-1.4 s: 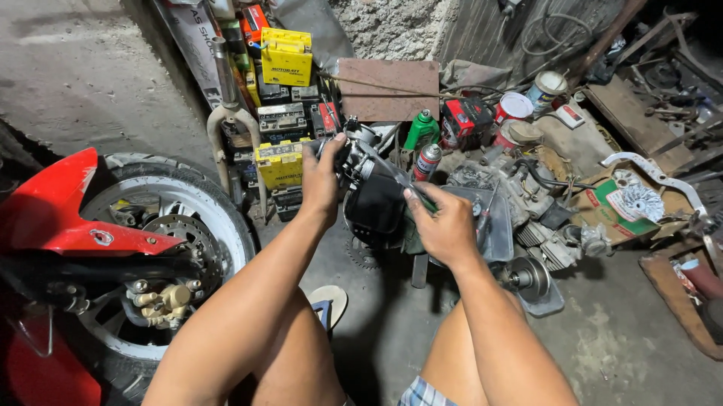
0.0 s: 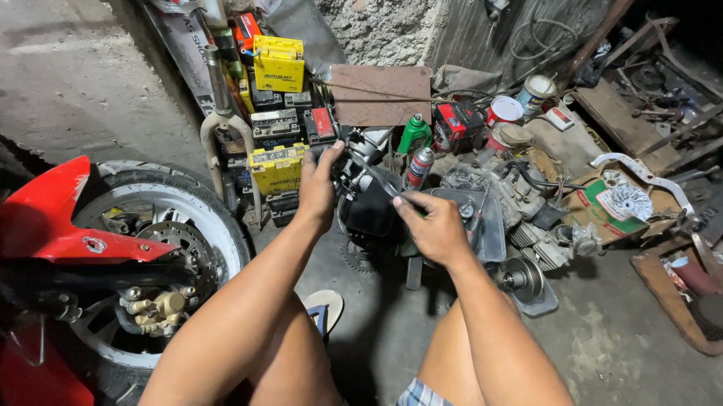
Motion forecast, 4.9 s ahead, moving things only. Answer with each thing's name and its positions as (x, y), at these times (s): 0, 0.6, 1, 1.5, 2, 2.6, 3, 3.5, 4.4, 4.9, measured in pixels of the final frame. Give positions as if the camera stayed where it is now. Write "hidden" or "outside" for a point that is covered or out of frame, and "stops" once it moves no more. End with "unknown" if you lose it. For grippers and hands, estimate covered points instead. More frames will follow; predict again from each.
green-handled metal tool: (392, 192) (393, 192) (393, 193) (392, 191) (394, 183) (394, 181) (396, 183) (397, 189) (398, 177) (399, 178)

